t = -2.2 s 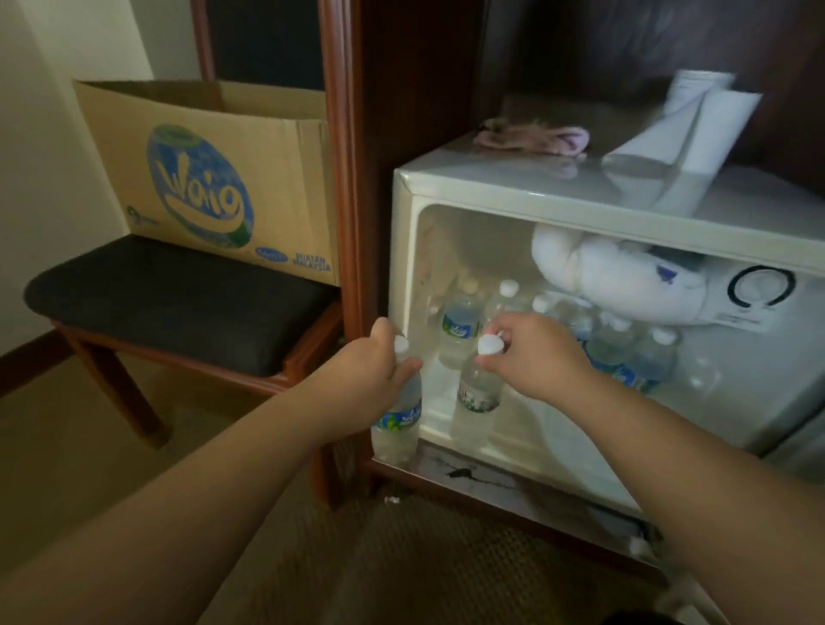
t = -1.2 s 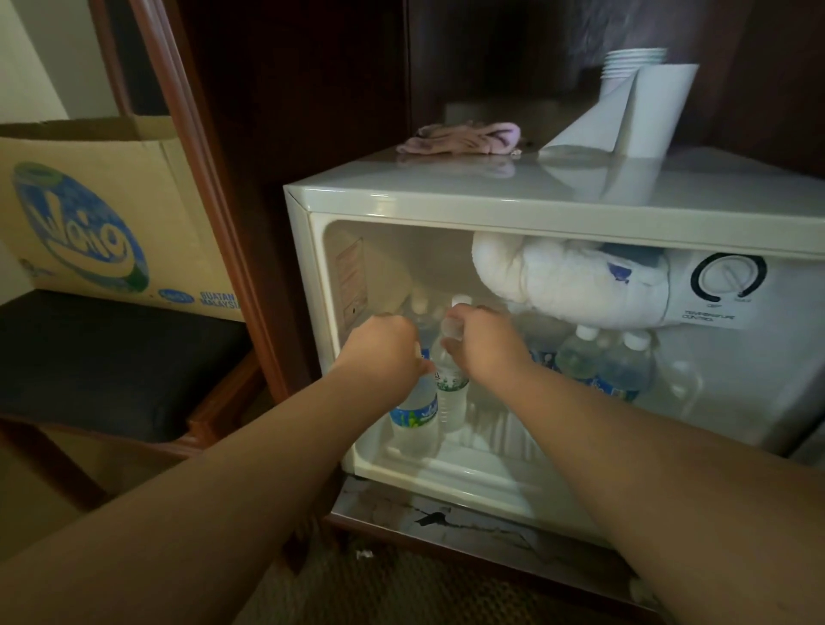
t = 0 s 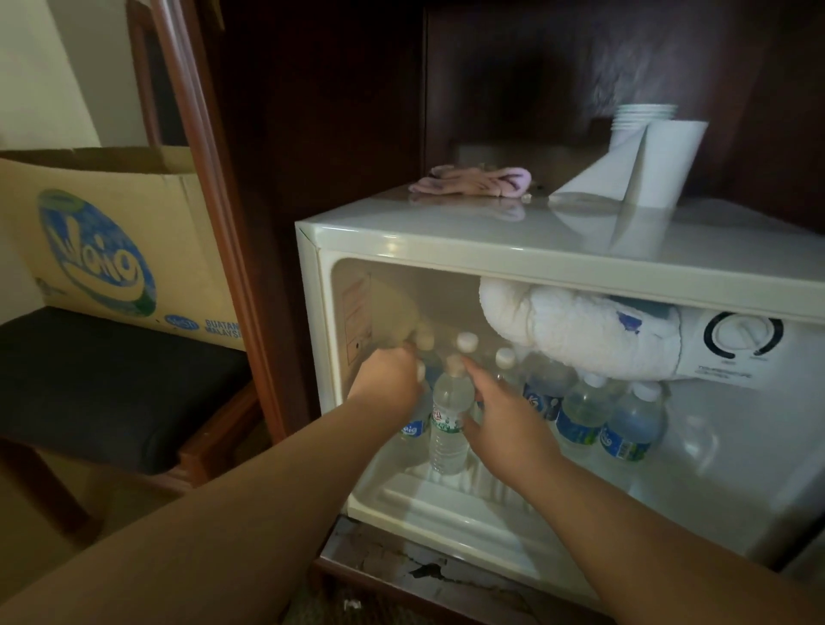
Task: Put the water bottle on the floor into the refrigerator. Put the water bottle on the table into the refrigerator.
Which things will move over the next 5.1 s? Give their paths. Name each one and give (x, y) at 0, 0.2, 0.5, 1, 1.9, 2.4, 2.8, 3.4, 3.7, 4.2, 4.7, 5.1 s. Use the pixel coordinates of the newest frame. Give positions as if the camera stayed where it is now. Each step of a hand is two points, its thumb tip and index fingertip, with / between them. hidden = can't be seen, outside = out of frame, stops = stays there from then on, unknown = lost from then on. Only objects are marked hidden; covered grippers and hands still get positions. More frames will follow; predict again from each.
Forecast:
water bottle with white and green label: (450, 419) (452, 399) stops
water bottle with blue and green label: hidden hidden hidden outside outside outside outside hidden hidden (405, 331) (438, 477) (427, 504)
water bottle with white, green and red label: hidden hidden hidden outside outside outside outside hidden hidden (715, 283) (542, 452) (513, 419)
left hand: (409, 377)/(408, 361) (404, 374)/(401, 350) (373, 407)/(365, 372) unknown
right hand: (465, 412)/(462, 350) (456, 419)/(467, 349) (422, 525)/(446, 447) unknown

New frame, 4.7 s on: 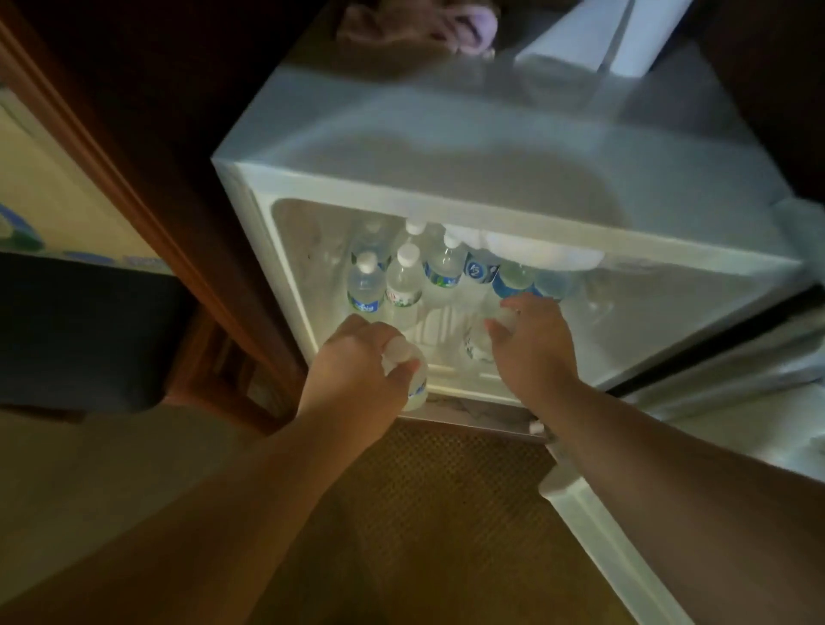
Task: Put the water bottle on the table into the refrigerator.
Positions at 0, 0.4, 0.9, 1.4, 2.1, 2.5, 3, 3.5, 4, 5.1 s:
water bottle with blue and green label: (406, 374) (397, 386) (389, 395) (421, 362) (494, 311) (488, 313) (489, 309) (493, 311) (492, 316) (498, 308)
water bottle with white, green and red label: (486, 339) (460, 304) (432, 290) (460, 272) stops
left hand: (414, 355)/(403, 340) (402, 372)/(395, 360) (397, 384)/(392, 368) (432, 343)/(423, 335) (497, 291)/(495, 288) (491, 287)/(490, 280) (505, 275)/(492, 268) (511, 291)/(501, 265) (506, 295)/(504, 273) (499, 316)/(489, 281)
right hand: (491, 318)/(503, 302) (474, 280)/(478, 275) (444, 268)/(451, 250) (473, 319)/(488, 286) (503, 408)/(517, 370) (507, 400)/(526, 362) (504, 403)/(530, 357) (638, 329)/(647, 280) (648, 307)/(671, 186) (663, 332)/(669, 185)

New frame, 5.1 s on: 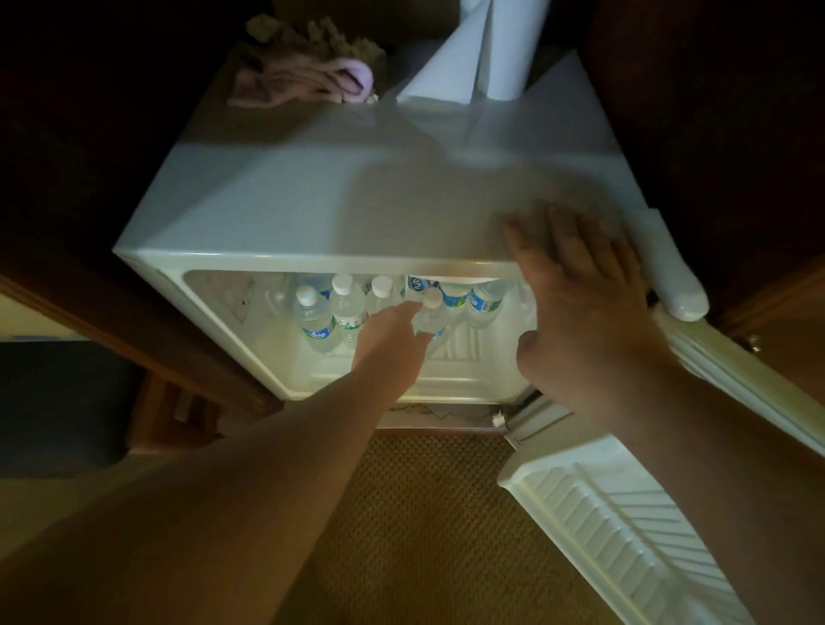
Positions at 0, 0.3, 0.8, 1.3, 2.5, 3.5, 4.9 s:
water bottle with blue Waig label: hidden hidden hidden hidden hidden (399, 438) (441, 360)
water bottle with blue label: hidden hidden hidden hidden hidden (460, 360) (483, 330)
left hand: (427, 332)/(417, 301) (422, 382)/(411, 371) unknown
right hand: (532, 343)/(516, 218) (553, 328)/(516, 219) unknown

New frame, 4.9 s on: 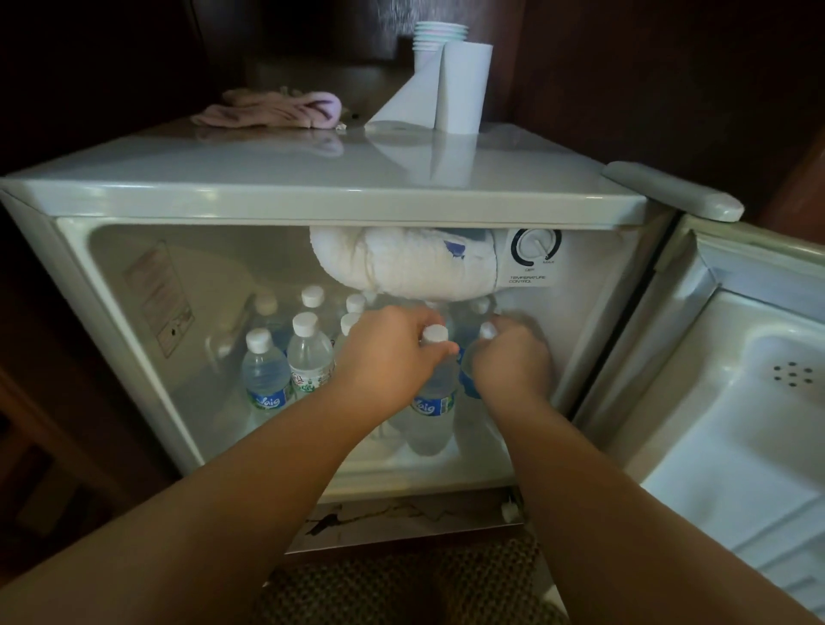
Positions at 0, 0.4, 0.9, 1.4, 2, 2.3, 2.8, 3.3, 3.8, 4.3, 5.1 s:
water bottle with blue Waig label: (432, 393) (452, 382) (445, 379) (447, 376) (447, 359) stops
water bottle with blue label: (474, 367) (486, 363) (478, 362) (477, 358) (490, 355) stops
water bottle with blue and green label: outside outside outside outside outside outside outside outside outside hidden (824, 444)
left hand: (455, 343)/(444, 336) (476, 334)/(464, 327) (459, 335)/(453, 318) (454, 342)/(444, 316) (380, 251)/(359, 228) unknown
right hand: (495, 337)/(485, 329) (496, 347)/(490, 325) (495, 364)/(492, 316) (489, 366)/(487, 315) (463, 314)/(504, 228) unknown

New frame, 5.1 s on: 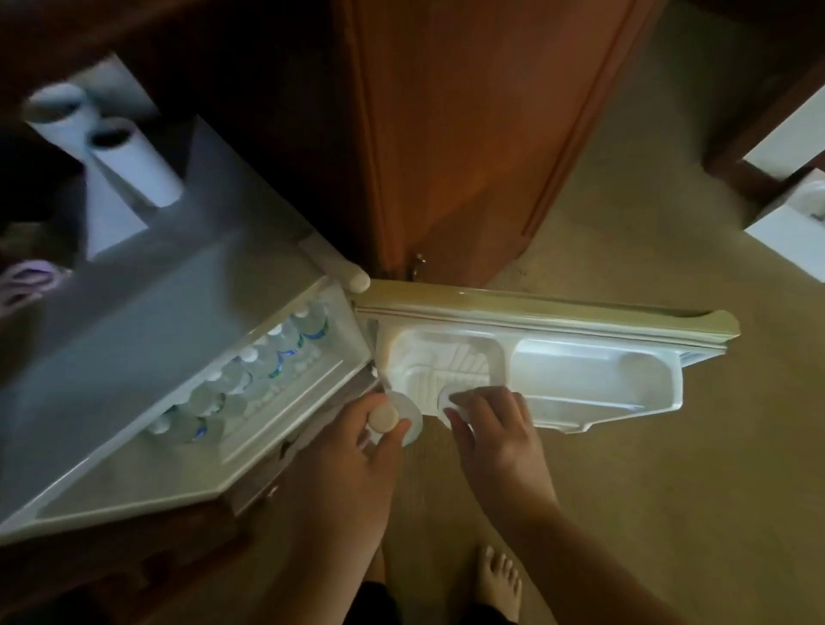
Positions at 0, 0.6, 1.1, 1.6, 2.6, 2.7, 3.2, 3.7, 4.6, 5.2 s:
water bottle with blue and green label: (396, 419) (418, 416) (426, 392) (431, 385) (445, 378) (448, 378) (509, 402) stops
water bottle with blue and green label: (456, 405) (453, 399) (463, 392) (465, 378) (561, 404) stops
left hand: (408, 423)/(394, 400) (427, 421)/(417, 402) (438, 389)/(427, 372) (437, 389)/(434, 374) (463, 388)/(448, 365) (469, 388)/(452, 367) (529, 402)/(504, 389) (532, 425)/(502, 392) unknown
right hand: (456, 418)/(457, 401) (457, 426)/(448, 412) (451, 401)/(460, 374) (453, 387)/(473, 364) (548, 401)/(582, 396) (556, 401)/(588, 396) (558, 421)/(590, 407) (556, 450)/(574, 418) unknown

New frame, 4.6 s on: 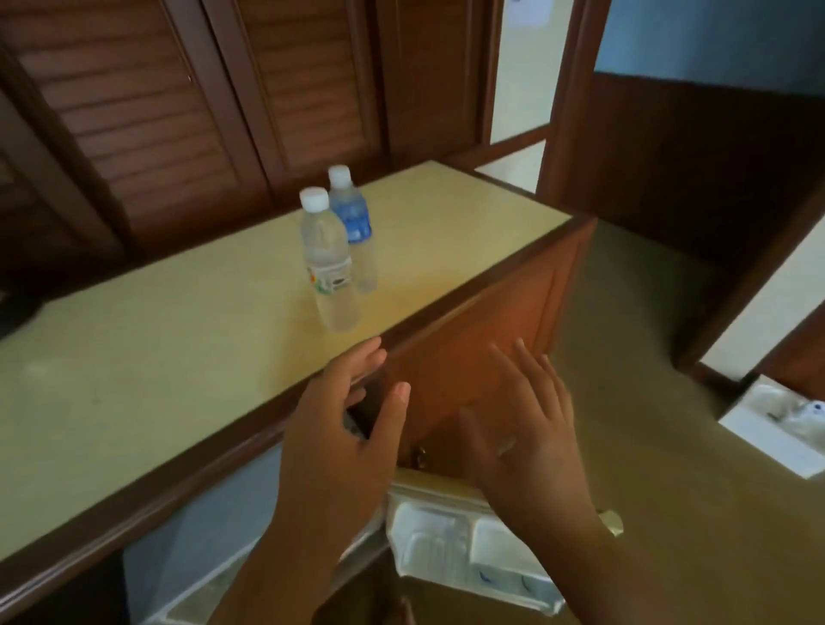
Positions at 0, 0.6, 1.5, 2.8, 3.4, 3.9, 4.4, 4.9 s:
tall water bottle with colourful white label: (329, 263) (311, 230) (334, 459) (368, 584) (411, 559) (421, 540) (422, 535) (420, 541)
water bottle with plain blue label: (352, 229) (352, 229) (457, 480) (446, 553) stops
left hand: (402, 386)/(381, 338) (334, 194)/(313, 172) (334, 450)/(323, 415) (374, 593)/(371, 575) (422, 566)/(418, 553) (427, 550)/(427, 540) (428, 544)/(432, 535) (428, 561)/(424, 548)
right hand: (469, 415)/(493, 349) (330, 186)/(329, 139) (447, 442)/(460, 433) (447, 575)/(444, 542) (452, 593)/(452, 541) (451, 605)/(450, 543) (458, 610)/(457, 547) (454, 589)/(447, 561)

